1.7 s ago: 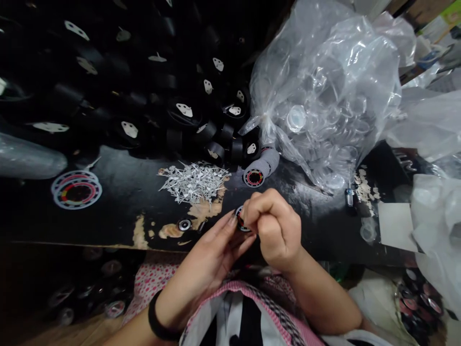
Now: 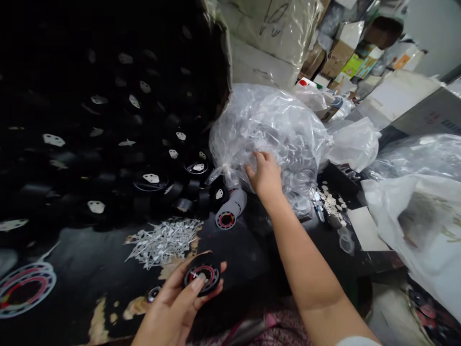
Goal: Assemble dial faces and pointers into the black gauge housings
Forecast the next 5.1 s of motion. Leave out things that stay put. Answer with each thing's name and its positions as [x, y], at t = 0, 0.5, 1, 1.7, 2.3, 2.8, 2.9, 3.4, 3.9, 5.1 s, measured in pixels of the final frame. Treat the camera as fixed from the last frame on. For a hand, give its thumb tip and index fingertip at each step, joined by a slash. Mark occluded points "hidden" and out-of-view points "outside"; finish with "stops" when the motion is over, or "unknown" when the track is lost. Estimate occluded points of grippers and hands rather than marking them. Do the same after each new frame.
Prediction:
black gauge housing with dial and pointer: [202, 275] [203, 253] [216, 244] [217, 253] [219, 279] hidden hidden hidden hidden hidden
clear round lens cover: hidden [231, 204] [244, 224] [218, 250] [220, 281] hidden hidden hidden hidden hidden
clear round lens cover: hidden hidden [247, 245] hidden hidden [252, 235] [262, 225] [275, 214] stops
black gauge housing: [184, 206] [184, 206] [184, 206] [184, 206] [184, 206] [184, 206] [184, 206] [167, 209] [173, 275] [177, 267]
round printed dial face: hidden hidden hidden hidden hidden hidden hidden [229, 219] [229, 220] [216, 244]
left hand: [206, 268]/[203, 253] [194, 252]/[206, 246] [209, 241]/[217, 230] [219, 249]/[223, 236] [232, 273]/[229, 247] unknown
right hand: [251, 165]/[251, 156] [238, 203]/[232, 195] [249, 222]/[246, 222] [233, 253]/[219, 248] [225, 238]/[225, 262] [252, 243]/[247, 227] [258, 236]/[252, 221] [230, 222]/[227, 208] [230, 225]/[227, 209] [219, 241]/[217, 237]

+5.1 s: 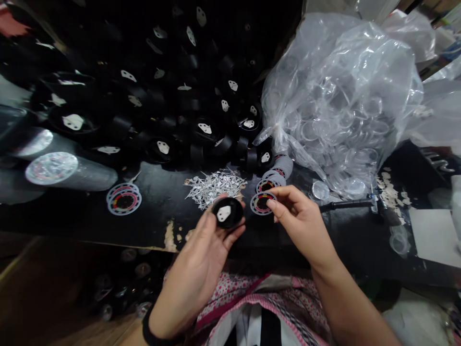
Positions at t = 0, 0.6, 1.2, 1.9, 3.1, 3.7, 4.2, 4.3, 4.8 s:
black gauge housing: [227, 213] [224, 211] [244, 219] [242, 236] [214, 223] [240, 216] [241, 219] [241, 220] [239, 225]
round printed dial face: [263, 203] [258, 218] [246, 223] [243, 239] [215, 224] [242, 218] [243, 221] [243, 224] hidden
small white pointer needle: hidden hidden hidden hidden hidden [242, 220] [243, 225] [243, 227] [244, 234]
left hand: [215, 210]/[227, 197] [216, 210]/[232, 201] [237, 221]/[242, 206] [245, 237]/[247, 219] [210, 222]/[212, 207] [243, 220]/[238, 209] [247, 225]/[241, 216] [248, 226]/[241, 218] [247, 236]/[240, 221]
right hand: [267, 201]/[264, 197] [263, 213]/[259, 205] [251, 213]/[250, 212] [247, 231]/[245, 220] [245, 219]/[248, 224] [250, 217]/[249, 225] [252, 222]/[252, 230] [252, 225]/[254, 233] [254, 230]/[254, 239]

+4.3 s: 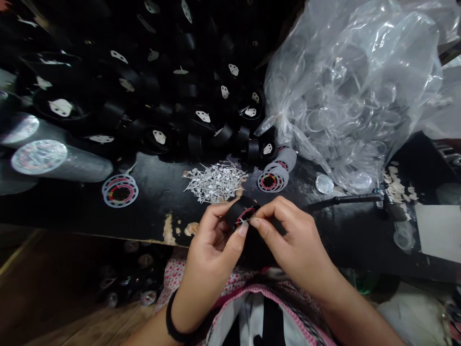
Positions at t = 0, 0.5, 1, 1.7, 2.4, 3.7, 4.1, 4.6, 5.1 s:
metal punch tool: [346, 200] [346, 200] [346, 200] [349, 201] [305, 233] hidden [390, 216] stops
black gauge housing: [242, 213] [240, 219] [239, 226] [272, 223] [273, 221] [264, 217] [249, 218] [252, 221] [250, 227]
round printed dial face: [245, 217] hidden hidden [272, 223] [273, 221] [264, 217] [250, 220] [251, 221] [250, 228]
small white pointer needle: [245, 221] [246, 228] [259, 226] [271, 223] [272, 221] [262, 217] [257, 219] [252, 222] [246, 225]
left hand: [250, 220]/[242, 211] [248, 230]/[241, 214] [242, 236]/[239, 218] [265, 217]/[270, 219] [271, 221]/[271, 216] [256, 214]/[259, 206] [251, 222]/[247, 209] [249, 221]/[252, 213] [260, 225]/[253, 217]
right hand: [254, 218]/[256, 227] [256, 224]/[256, 233] [253, 229]/[257, 244] [360, 190]/[358, 186] [289, 251]/[298, 270] unknown

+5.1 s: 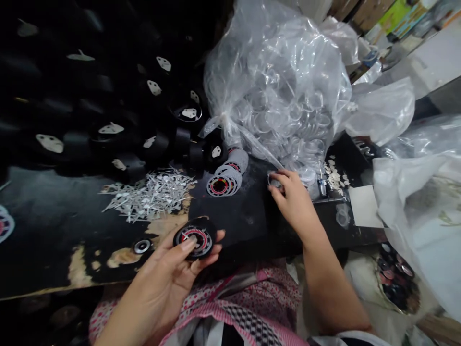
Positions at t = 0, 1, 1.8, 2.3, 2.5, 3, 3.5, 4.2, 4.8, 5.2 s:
clear round lens cover: [275, 182] [187, 252] hidden hidden hidden hidden hidden hidden hidden hidden
black gauge housing: [195, 239] [190, 247] hidden hidden hidden hidden hidden hidden hidden hidden
black gauge housing: hidden hidden hidden [161, 238] [161, 234] [154, 236] [141, 235] [184, 228] [189, 233] [129, 261]
round printed dial face: hidden hidden hidden hidden [217, 184] [224, 175] [196, 208] [186, 231] [194, 237] [129, 263]
left hand: [205, 235]/[200, 227] [206, 241]/[208, 217] [131, 178]/[122, 141] [163, 241]/[166, 213] [155, 235]/[163, 218] [121, 225]/[162, 216] [106, 233]/[139, 211] [167, 231]/[179, 213] [185, 240]/[192, 218] [131, 261]/[134, 242]
right hand: [272, 185]/[271, 172] [193, 210]/[201, 236] [177, 236]/[182, 249] [163, 238]/[165, 219] [214, 193]/[211, 176] [230, 173]/[225, 177] [201, 207]/[207, 205] [195, 218]/[185, 216] [194, 224]/[194, 221] [179, 224]/[176, 224]

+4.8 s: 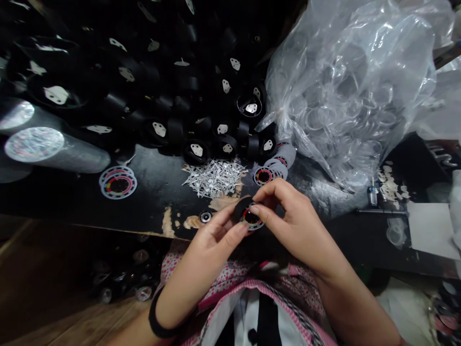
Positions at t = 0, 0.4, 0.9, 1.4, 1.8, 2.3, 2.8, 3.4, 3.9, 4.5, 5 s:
metal punch tool: [380, 211] [380, 211] [380, 211] [380, 211] [380, 211] [380, 211] [386, 211] [279, 221] [288, 221] [298, 220] [365, 209]
black gauge housing: [249, 213] [204, 225] [198, 205] [198, 198] [234, 203] [232, 211] [237, 213] [271, 220] [268, 220] [270, 221] [260, 212]
round printed dial face: [252, 217] [204, 227] [198, 206] [198, 198] [235, 206] [236, 210] [237, 214] [271, 220] [268, 220] [270, 221] [260, 212]
small white pointer needle: hidden hidden hidden [232, 206] [233, 207] [234, 219] [237, 213] [269, 218] [269, 219] [269, 221] [259, 211]
left hand: [246, 218]/[249, 202] [207, 225]/[207, 212] [196, 203]/[201, 195] [206, 199]/[206, 182] [236, 208]/[233, 194] [235, 218]/[232, 202] [234, 207]/[245, 206] [272, 214]/[274, 213] [273, 215]/[273, 211] [268, 215]/[272, 213] [252, 205]/[257, 202]
right hand: [253, 207]/[254, 204] [238, 204]/[235, 204] [229, 194]/[233, 196] [236, 205]/[238, 211] [243, 207]/[244, 215] [242, 215]/[247, 229] [417, 206]/[408, 198] [302, 212]/[294, 226] unknown

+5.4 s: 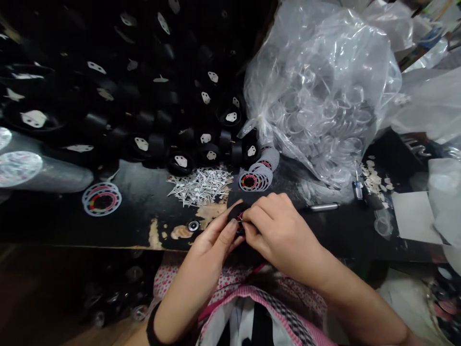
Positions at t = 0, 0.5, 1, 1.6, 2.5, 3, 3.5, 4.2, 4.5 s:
black gauge housing: [239, 218] [238, 215] [238, 218] [247, 200] [243, 209] [244, 227] hidden hidden hidden
round printed dial face: [240, 221] [239, 216] [238, 219] [247, 200] [243, 212] hidden hidden hidden hidden
small white pointer needle: [241, 215] [239, 216] [236, 217] [247, 199] hidden hidden hidden hidden hidden
clear round lens cover: hidden hidden hidden [274, 165] [244, 211] [245, 229] hidden hidden hidden
black gauge housing: [181, 162] [181, 162] [181, 162] [181, 162] [181, 162] [181, 162] [181, 162] [226, 229] [218, 228]
left hand: [237, 217]/[238, 205] [234, 214]/[231, 206] [239, 213]/[241, 207] [236, 197]/[249, 193] [247, 206]/[247, 191] [265, 220]/[262, 202] [131, 261]/[120, 224] [231, 239]/[225, 205] [226, 230]/[220, 213]
right hand: [245, 218]/[247, 224] [269, 183]/[266, 185] [319, 132]/[316, 131] [294, 165]/[285, 155] [264, 201]/[254, 197] [252, 188]/[257, 213] [220, 224]/[225, 233] [218, 225]/[220, 218] [248, 183]/[245, 169]

